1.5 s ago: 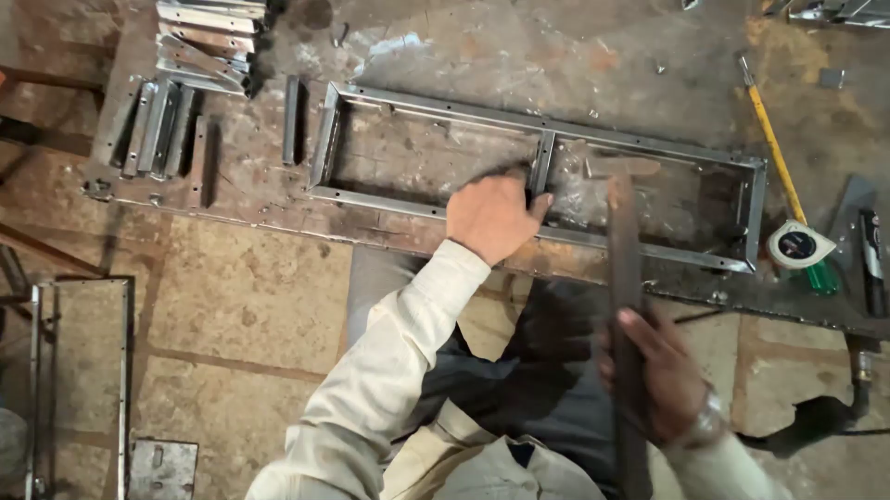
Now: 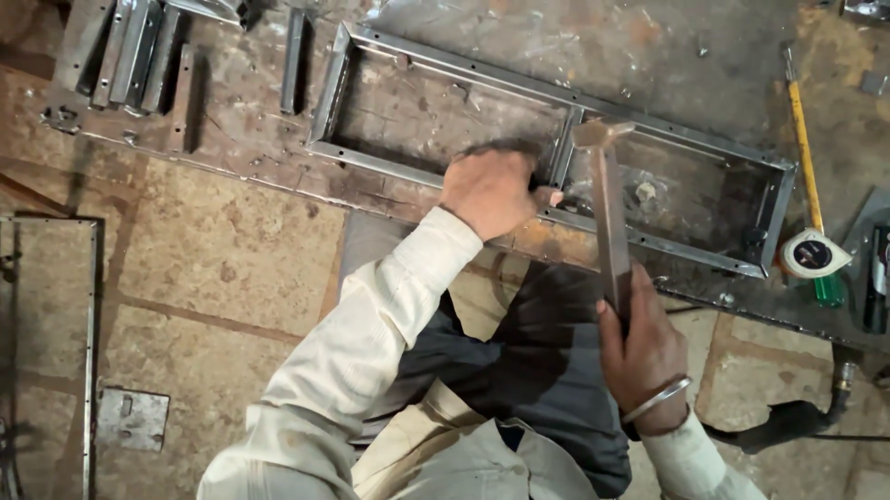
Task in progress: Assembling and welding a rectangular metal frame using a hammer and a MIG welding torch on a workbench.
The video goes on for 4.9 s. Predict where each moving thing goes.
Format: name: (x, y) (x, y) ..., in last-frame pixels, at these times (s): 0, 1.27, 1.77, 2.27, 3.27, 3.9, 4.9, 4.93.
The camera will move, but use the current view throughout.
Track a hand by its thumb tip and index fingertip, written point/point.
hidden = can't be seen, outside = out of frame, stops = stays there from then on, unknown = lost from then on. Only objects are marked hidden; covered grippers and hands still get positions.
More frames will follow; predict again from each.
metal hammer with dark square handle: (612, 236) (725, 281) hidden hidden outside stops
black MIG welding torch: (814, 412) (814, 412) (814, 412) (814, 412) (814, 412) (814, 412) (857, 460) (858, 461)
rectangular metal frame: (559, 153) (572, 146) (567, 168) (550, 163) (670, 231) (609, 203) (613, 182) (613, 182)
left hand: (560, 195)/(519, 186) (567, 244)/(562, 187) (501, 238)/(477, 184) (333, 126)/(309, 134) (654, 275)/(645, 235) (717, 321)/(704, 299) (352, 234)/(324, 203) (356, 229)/(326, 199)
right hand: (604, 303)/(634, 256) (707, 321)/(720, 292) unknown

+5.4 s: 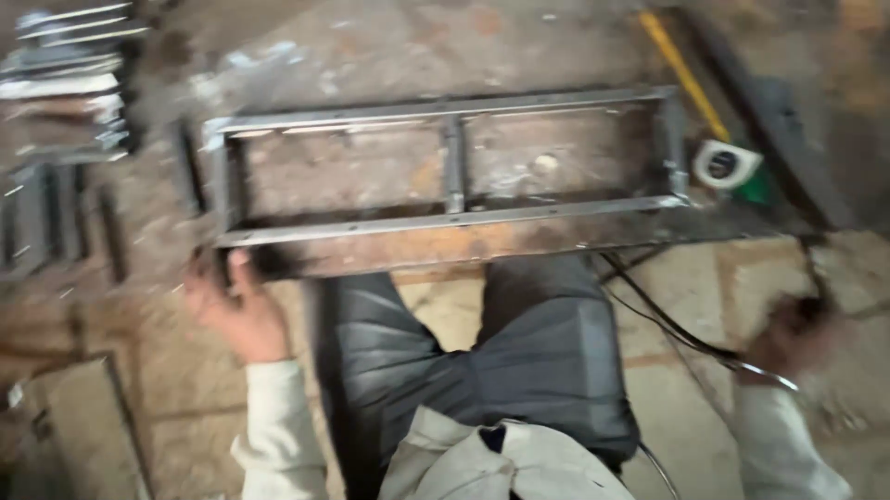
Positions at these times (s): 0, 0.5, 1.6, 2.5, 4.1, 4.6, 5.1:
metal hammer with dark square handle: (751, 118) (751, 118) (82, 269) (23, 263) hidden (723, 194) (738, 210)
black MIG welding torch: (815, 299) (785, 287) hidden hidden hidden hidden (835, 352)
rectangular metal frame: (453, 164) (453, 164) (465, 141) (482, 125) (443, 138) (418, 182) (418, 182)
left hand: (242, 258)/(207, 254) (244, 268)/(202, 260) (429, 212)/(405, 198) (434, 200)/(411, 181) (235, 202)/(218, 213) (231, 167)/(200, 167) (561, 248)/(560, 215)
right hand: (782, 296)/(805, 282) (770, 317)/(809, 312) (327, 167)/(292, 131) (192, 189)/(180, 175) unknown

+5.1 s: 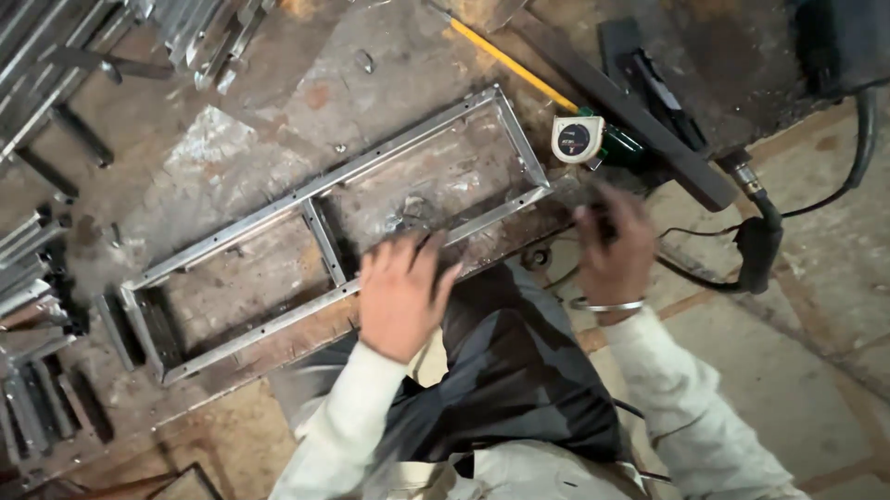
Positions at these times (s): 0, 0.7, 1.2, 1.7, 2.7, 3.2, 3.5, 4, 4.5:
metal hammer with dark square handle: (623, 111) (632, 120) (696, 180) (610, 294) (657, 244) hidden hidden hidden (732, 139)
rectangular metal frame: (327, 242) (336, 219) (339, 211) (332, 211) (328, 216) (338, 229) stops
left hand: (454, 269)/(434, 236) (468, 234)/(446, 223) (468, 234)/(445, 221) (461, 232)/(439, 222) (458, 235)/(435, 222) (431, 240)/(420, 216) (423, 280)/(397, 255) outside (470, 303)/(452, 270)
right hand: (582, 206)/(598, 180) (648, 172)/(668, 127) (661, 255)/(702, 227) (600, 311)/(601, 311) (638, 269)/(655, 270) unknown

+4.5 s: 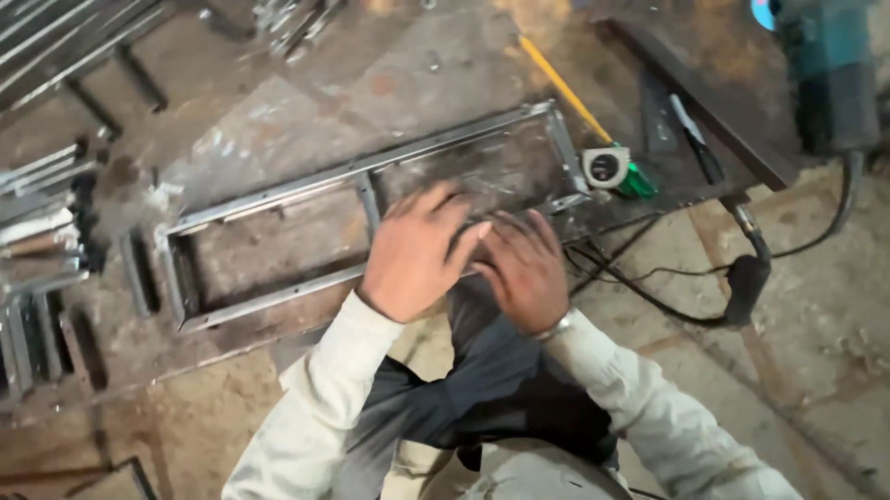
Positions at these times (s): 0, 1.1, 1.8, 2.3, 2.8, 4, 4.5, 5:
rectangular metal frame: (370, 211) (354, 215) (400, 173) (372, 164) (374, 169) (404, 186) (408, 192) (417, 186)
left hand: (478, 227)/(467, 199) (283, 199)/(261, 180) (255, 227)/(241, 217) (166, 300)/(163, 318) (178, 310)/(176, 332) (225, 326)/(228, 331) (227, 329)/(228, 339) (220, 321)/(226, 330)
right hand: (480, 260)/(486, 229) (552, 116)/(565, 82) (471, 103)/(462, 76) unknown

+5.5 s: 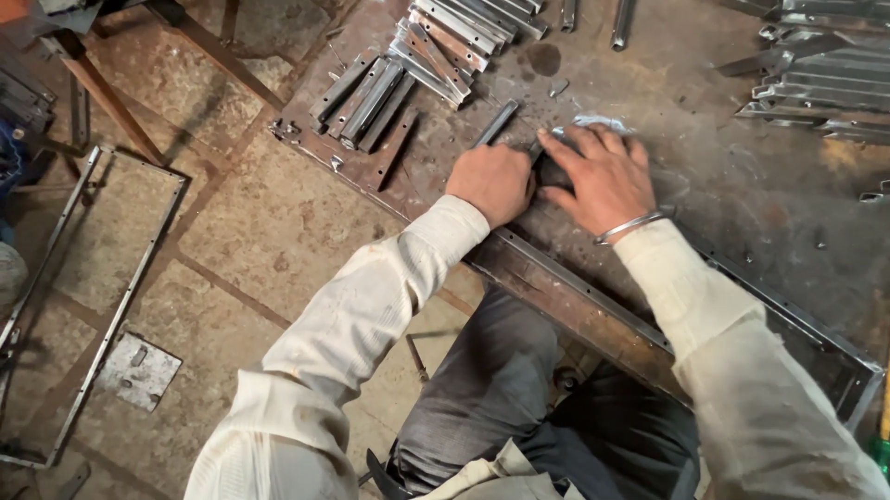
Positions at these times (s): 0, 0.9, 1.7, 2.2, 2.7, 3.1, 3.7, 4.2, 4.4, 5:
rectangular metal frame: (688, 292) (693, 298) (697, 295) (698, 293) (692, 298) (690, 301) (685, 304) (671, 307) stops
right hand: (549, 196)/(546, 133) (547, 197)/(545, 135) (544, 198)/(545, 139) (544, 195)/(544, 136) (555, 137)/(563, 131) (540, 142)/(551, 137) (540, 148)/(554, 143) stops

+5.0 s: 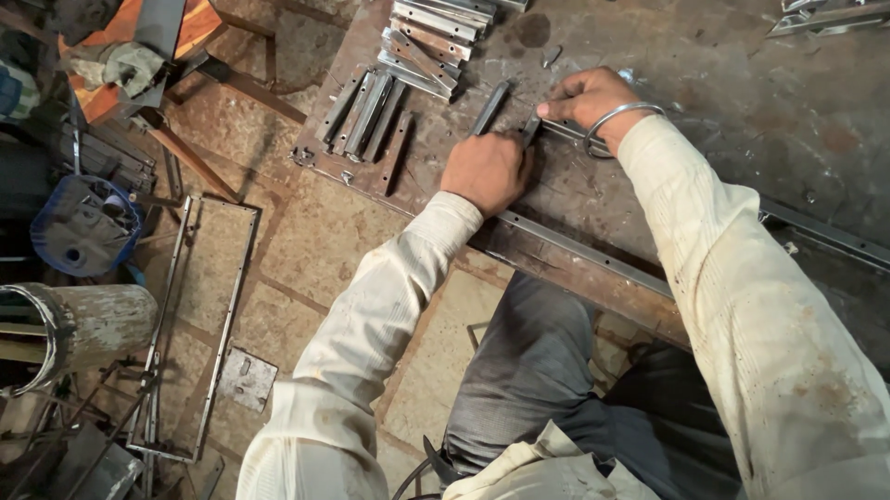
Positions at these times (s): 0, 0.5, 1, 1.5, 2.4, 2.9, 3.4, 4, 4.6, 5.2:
black MIG welding torch: hidden hidden hidden hidden outside hidden hidden (638, 181) stops
rectangular metal frame: (712, 253) (716, 259) (713, 253) (725, 258) (710, 276) (759, 285) (704, 276) (677, 275) (677, 277) (682, 284)
left hand: (534, 151)/(511, 159) (536, 155)/(509, 164) (531, 159)/(504, 167) (532, 165)/(508, 170) (552, 160)/(517, 153) (547, 175)/(517, 178) (518, 181)/(503, 185) (514, 184)/(498, 193) (519, 183)/(500, 193) (507, 185)/(508, 189)
right hand: (538, 114)/(550, 107) (540, 120)/(552, 112) (538, 119)/(549, 110) (539, 125)/(551, 114) outside outside unknown

